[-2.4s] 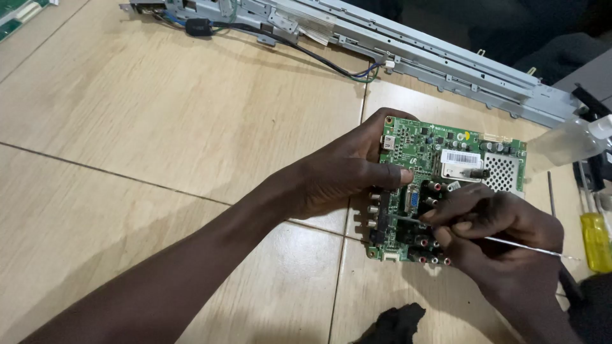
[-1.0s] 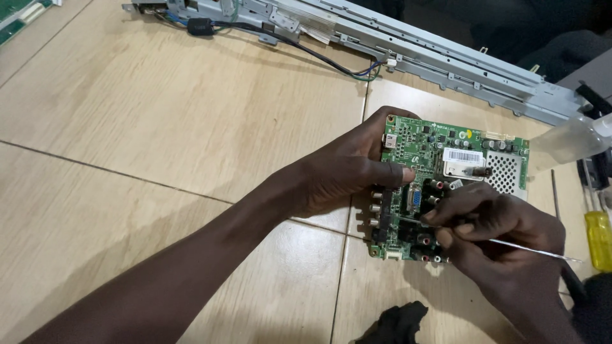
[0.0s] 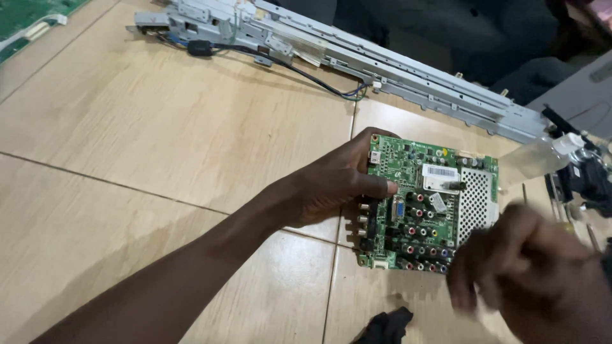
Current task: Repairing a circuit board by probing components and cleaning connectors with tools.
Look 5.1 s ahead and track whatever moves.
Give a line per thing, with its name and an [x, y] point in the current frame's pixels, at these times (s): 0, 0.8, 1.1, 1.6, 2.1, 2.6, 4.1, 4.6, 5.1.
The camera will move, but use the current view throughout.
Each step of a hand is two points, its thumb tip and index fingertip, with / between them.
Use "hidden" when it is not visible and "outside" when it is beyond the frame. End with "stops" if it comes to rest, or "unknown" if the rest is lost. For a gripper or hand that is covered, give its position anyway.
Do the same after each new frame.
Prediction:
green circuit board with ports and perforated shield: [430, 205] [423, 204] [424, 204] [426, 207] [426, 205] [428, 206] [446, 223] [449, 231] [436, 204]
thin metal probe: hidden [415, 249] [405, 254] [392, 298] [378, 338] hidden [567, 195] [522, 188] hidden
small black cloth scrap: [384, 328] [364, 231] [369, 228] [365, 244] [343, 304] [373, 239] [508, 191] [499, 201] [558, 183]
left hand: [400, 188]/[401, 147] [395, 189]/[394, 160] [397, 185]/[389, 160] [399, 185]/[397, 156] [397, 185]/[396, 153] [397, 187]/[397, 160] [414, 147]/[418, 173] [428, 197]/[392, 195] [414, 182]/[403, 111]
right hand: [486, 264]/[493, 270] [401, 230]/[366, 229] [383, 235]/[376, 216] [392, 252]/[365, 265] [347, 311]/[337, 285] [378, 249]/[382, 238] [507, 176]/[514, 183] [494, 185]/[496, 173] [558, 167]/[565, 165]

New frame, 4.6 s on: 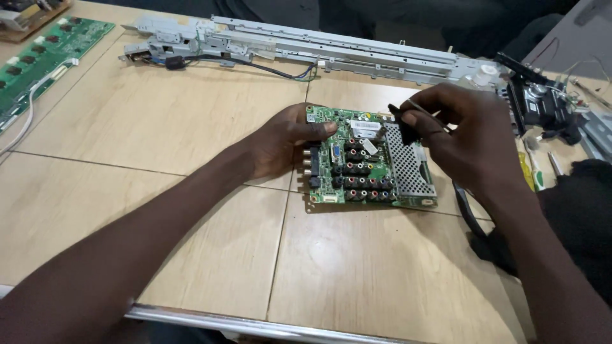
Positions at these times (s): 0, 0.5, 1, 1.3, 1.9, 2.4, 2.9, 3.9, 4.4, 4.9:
green circuit board with ports and perforated shield: [366, 158] [366, 144] [366, 138] [368, 138] [354, 158] [352, 171] [354, 171] [348, 166] stops
thin metal probe: [427, 115] hidden hidden hidden [478, 103] [402, 122] [350, 136] [375, 125] [391, 118] [387, 126]
small black cloth scrap: [405, 127] [432, 98] [442, 87] [443, 89] [408, 129] [331, 156] [337, 152] [342, 157] [329, 156] [331, 153]
left hand: [339, 131]/[318, 138] [331, 123]/[329, 75] [323, 115]/[315, 60] [328, 116]/[304, 60] [314, 111]/[327, 92] [325, 118]/[333, 103] [323, 128]/[342, 110] [310, 131]/[343, 111] [327, 124]/[333, 129] [329, 125]/[348, 113]
right hand: [404, 117]/[406, 107] [439, 87]/[442, 84] [457, 77]/[455, 72] [453, 78]/[453, 76] [415, 106]/[410, 109] [333, 162]/[335, 148] [334, 147]/[336, 144] [358, 113]/[347, 138] [355, 122]/[351, 142] [353, 134]/[344, 137]

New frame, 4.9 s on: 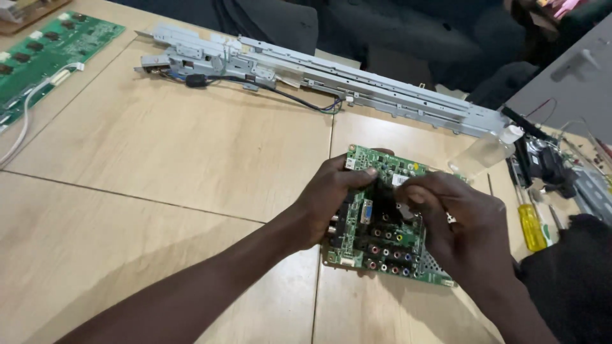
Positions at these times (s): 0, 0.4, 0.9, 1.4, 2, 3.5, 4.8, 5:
thin metal probe: [457, 190] [455, 198] [470, 192] [442, 215] [453, 198] [458, 196] [455, 205] [455, 202]
small black cloth scrap: [384, 205] [379, 218] [379, 219] [375, 226] [380, 224] [378, 219] [378, 221] [380, 216]
left hand: [376, 172]/[392, 159] [376, 171]/[373, 170] [379, 183]/[382, 174] [378, 184]/[376, 181] [379, 187]/[375, 178] [378, 184]/[374, 179] [380, 183]/[367, 166] [379, 183]/[371, 169]
right hand: [414, 190]/[398, 190] [411, 202]/[394, 225] [420, 190]/[403, 214] [404, 210]/[395, 238] [423, 190]/[404, 222] [413, 198]/[398, 225] [420, 196]/[403, 217] [419, 193]/[401, 214]

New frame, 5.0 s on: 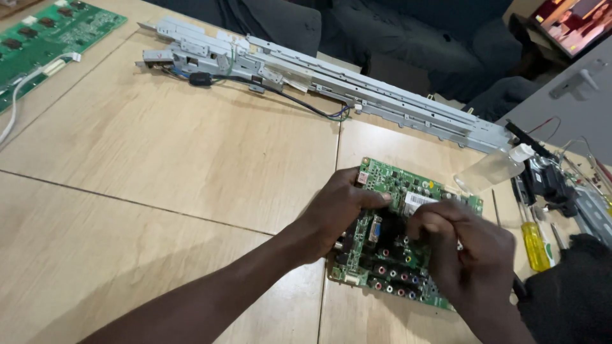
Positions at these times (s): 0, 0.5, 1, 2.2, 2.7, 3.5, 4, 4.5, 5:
thin metal probe: [472, 223] [472, 216] hidden [522, 221] [500, 226] [509, 207] hidden hidden hidden
small black cloth scrap: [391, 232] [390, 228] [388, 229] [397, 203] [402, 209] [409, 217] [400, 209] [379, 224] [363, 252]
left hand: [390, 197]/[379, 181] [388, 196]/[382, 195] [390, 194]/[386, 196] [384, 188]/[373, 196] [389, 188]/[388, 195] [385, 188]/[383, 191] [385, 185]/[379, 193] [374, 154]/[377, 156] [373, 154]/[376, 157]
right hand: [435, 211]/[413, 231] [427, 217]/[413, 245] [414, 239]/[405, 253] [483, 198]/[448, 227] [460, 214]/[422, 223] [477, 200]/[447, 239] [459, 209]/[432, 224] [428, 225]/[409, 238] [462, 276]/[415, 271]

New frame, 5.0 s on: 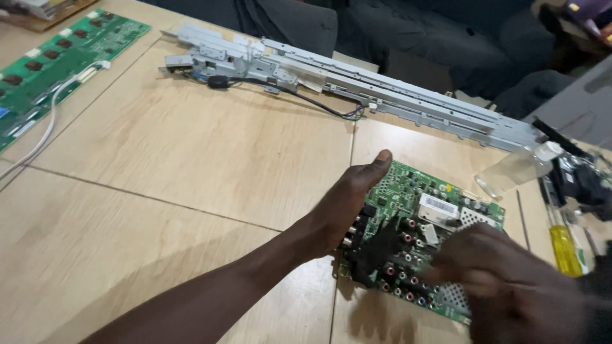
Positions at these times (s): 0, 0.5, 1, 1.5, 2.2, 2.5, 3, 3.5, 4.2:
green circuit board with ports and perforated shield: [425, 242] [427, 236] [430, 240] [429, 233] [404, 208] [389, 202] [376, 212] [373, 220] [388, 232]
thin metal probe: hidden [488, 259] [471, 248] [547, 218] outside [563, 166] [460, 193] [441, 183] [436, 193]
small black cloth scrap: [376, 250] [376, 232] [392, 250] [402, 262] [344, 207] [333, 194] [324, 200] [317, 219] [321, 243]
left hand: [388, 152]/[392, 155] [388, 150]/[388, 151] [398, 151]/[404, 193] [393, 147]/[394, 200] [369, 139]/[351, 124] [363, 130]/[345, 138] [354, 137]/[351, 154] [371, 161]/[338, 168] [344, 235]/[337, 229]
right hand: [478, 277]/[430, 271] [434, 239]/[416, 235] [442, 249]/[415, 245] [446, 246]/[430, 241] outside [585, 170]/[542, 170] [464, 189]/[459, 187] [453, 203]/[437, 204] [463, 178]/[452, 174]

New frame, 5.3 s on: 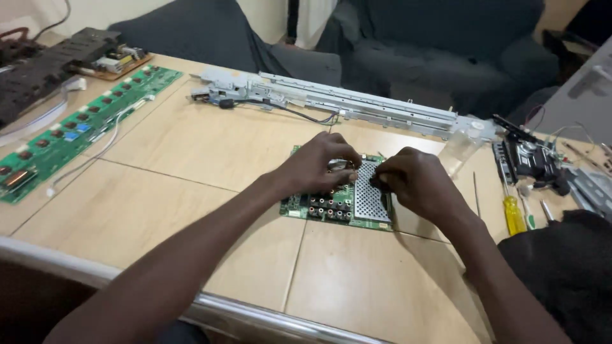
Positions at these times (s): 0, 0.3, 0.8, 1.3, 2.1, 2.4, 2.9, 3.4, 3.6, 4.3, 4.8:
small black cloth scrap: [380, 181] [378, 170] [382, 173] [388, 186] [351, 181] [351, 185] [356, 203] [355, 211] [354, 209] [373, 207] [360, 208]
left hand: [356, 178]/[357, 165] [359, 180]/[358, 173] [356, 180]/[357, 172] [356, 175]/[359, 168] [354, 163]/[358, 166] [355, 165]/[359, 167] [350, 174]/[355, 177] [359, 171]/[364, 174] [357, 167]/[359, 173] [357, 166]/[367, 167] [359, 169]/[358, 173]
right hand: [382, 178]/[375, 170] [382, 165]/[375, 159] [388, 167]/[387, 160] [397, 183]/[394, 181] [362, 190]/[354, 179] [367, 190]/[353, 190] [374, 211]/[351, 202] [356, 227]/[352, 213] [358, 212]/[353, 210] [382, 209]/[378, 204] [360, 205]/[358, 200]

